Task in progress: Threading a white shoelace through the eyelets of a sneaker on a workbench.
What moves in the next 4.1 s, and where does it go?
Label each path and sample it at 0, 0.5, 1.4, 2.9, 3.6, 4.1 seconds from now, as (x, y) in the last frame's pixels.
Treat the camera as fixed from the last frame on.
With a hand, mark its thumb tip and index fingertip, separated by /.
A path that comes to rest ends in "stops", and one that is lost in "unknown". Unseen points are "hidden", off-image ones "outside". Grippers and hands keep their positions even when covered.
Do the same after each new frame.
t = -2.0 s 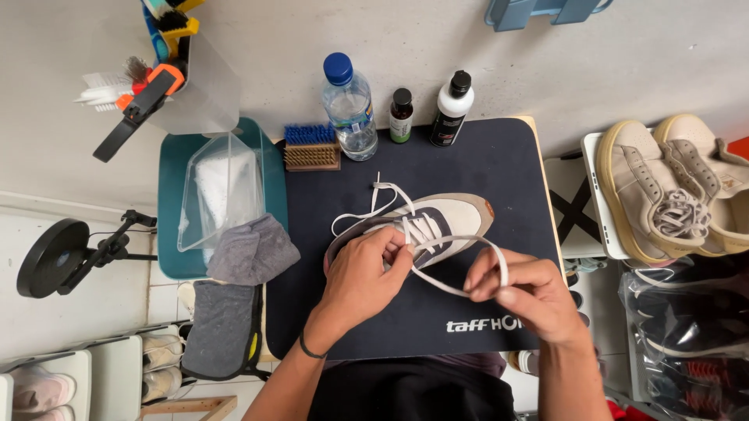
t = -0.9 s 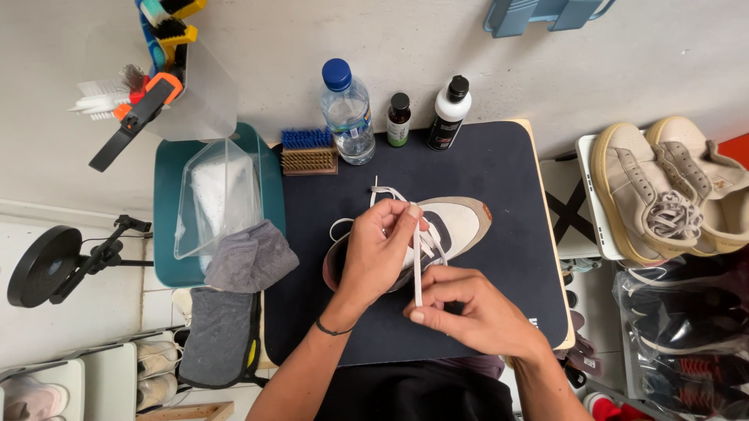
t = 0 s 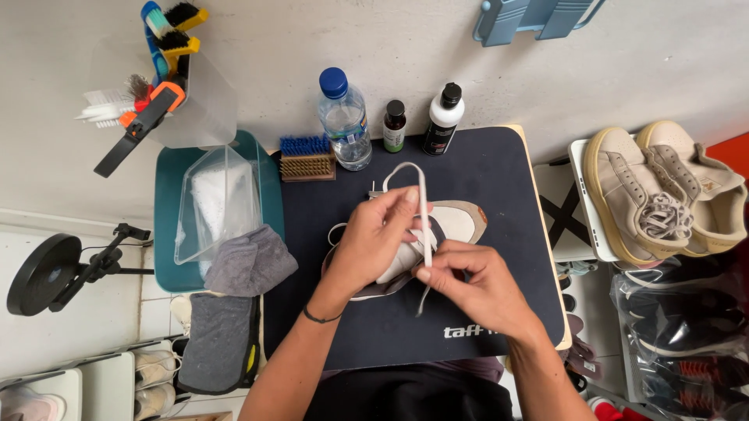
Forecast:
white shoelace: (423, 222) (422, 235) (404, 217) (403, 221) (408, 228) (407, 233)
left hand: (419, 194)/(428, 193) (423, 219)/(417, 211) (418, 271)/(403, 254) (406, 278)/(405, 270) stops
right hand: (418, 271)/(418, 278) (414, 261)/(417, 272) (408, 245)/(410, 242) (406, 262)/(403, 257) (419, 278)/(425, 288) (422, 290)/(423, 292)

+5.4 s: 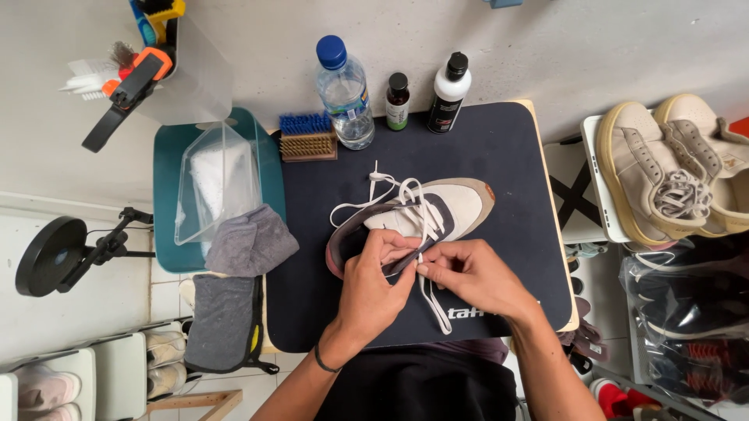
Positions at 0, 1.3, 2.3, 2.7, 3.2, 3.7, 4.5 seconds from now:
left hand: (414, 262)/(407, 246) (382, 219)/(379, 200) (391, 211)/(394, 208) (386, 233)/(372, 227) (394, 236)/(371, 221) (421, 220)/(413, 210) (392, 207)/(410, 209)
right hand: (421, 273)/(418, 275) (445, 230)/(446, 245) (412, 214)/(421, 223) (433, 203)/(419, 198) (434, 201)/(421, 197) (427, 200)/(420, 198) (422, 222)/(423, 218)

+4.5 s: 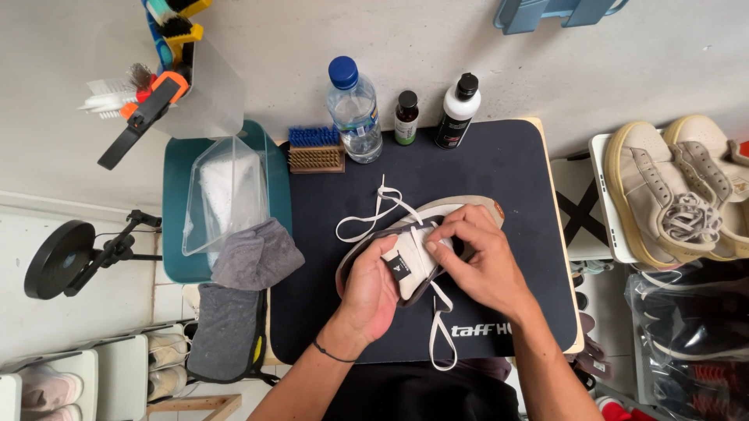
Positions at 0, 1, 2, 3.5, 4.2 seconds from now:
white shoelace: (423, 244) (421, 241) (424, 236) (405, 222) (418, 231)
left hand: (399, 227)/(416, 228) (392, 217)/(408, 219) (377, 270)/(397, 232) (393, 212)/(400, 227) (398, 190)/(403, 209)
right hand: (428, 244)/(430, 240) (433, 265)/(439, 280) (455, 220)/(443, 239) (415, 218)/(447, 182) (441, 279)/(446, 287)

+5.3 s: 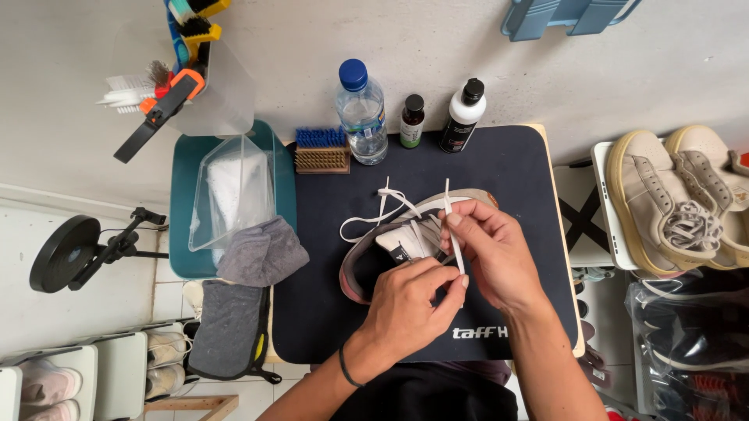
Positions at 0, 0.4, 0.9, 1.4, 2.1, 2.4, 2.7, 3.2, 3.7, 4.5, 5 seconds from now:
white shoelace: (442, 230) (427, 232) (402, 221) (395, 215) (389, 209) (386, 205) (390, 205) (383, 213) (391, 211) (398, 216) (389, 212)
left hand: (461, 277)/(458, 282) (390, 230)/(392, 222) (379, 224)/(385, 227) (380, 223)/(386, 227) (379, 225)/(385, 232) (378, 216)/(386, 228) (387, 214)/(391, 221) (353, 190)/(364, 193) (394, 217)/(393, 227) (387, 214)/(388, 224) (387, 217)/(389, 219)
right hand: (447, 215)/(441, 220) (454, 216)/(446, 220) (410, 240)/(410, 245) (403, 240)/(405, 247) (397, 232)/(403, 242) (395, 230)/(402, 242) (399, 229)/(410, 236) (401, 228)/(397, 225) (406, 230)/(402, 224) (420, 244)/(425, 242) (412, 247)/(419, 246)

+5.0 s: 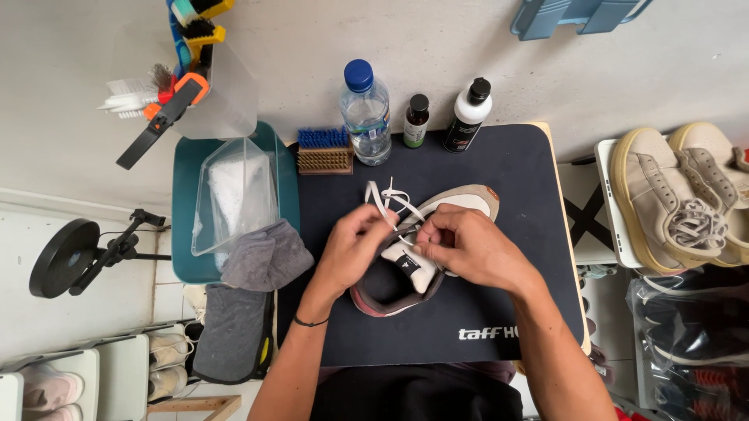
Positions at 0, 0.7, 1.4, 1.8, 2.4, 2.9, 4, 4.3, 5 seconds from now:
left hand: (393, 220)/(394, 221) (395, 216)/(392, 228) (395, 226)/(392, 236) (388, 217)/(387, 228) (395, 227)/(403, 229) (404, 227)/(403, 229) (398, 234)/(403, 230) (402, 233)/(401, 233) (390, 238)/(389, 245)
right hand: (419, 250)/(425, 248) (418, 244)/(423, 248) (425, 250)/(430, 252) (423, 247)/(433, 255) (436, 258)/(437, 250) (413, 246)/(417, 250) (409, 247)/(417, 254) (415, 249)/(417, 259) (407, 252)/(413, 246)

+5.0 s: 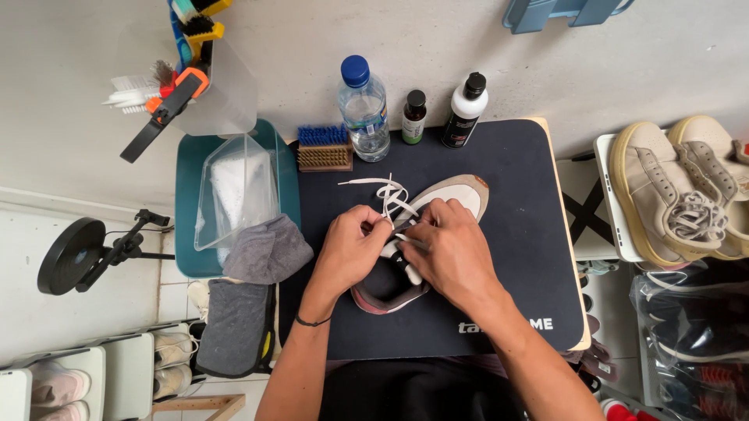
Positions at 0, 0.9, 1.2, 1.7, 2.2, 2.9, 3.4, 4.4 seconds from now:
white shoelace: (394, 208) (391, 205) (391, 206) (391, 205) (398, 219) (399, 219) (402, 222) (395, 217)
left hand: (388, 230)/(387, 238) (394, 221)/(373, 216) (387, 221)/(375, 220) (390, 244)/(376, 227) (383, 228)/(369, 223) (368, 213)/(358, 209) (373, 212)/(363, 209) (361, 209)/(352, 204)
right hand: (405, 245)/(411, 239) (400, 244)/(415, 250) (398, 244)/(411, 239) (397, 244)/(411, 254) (432, 228)/(431, 238) (439, 238)/(441, 245) (433, 257)/(438, 261) (429, 214)/(428, 218)

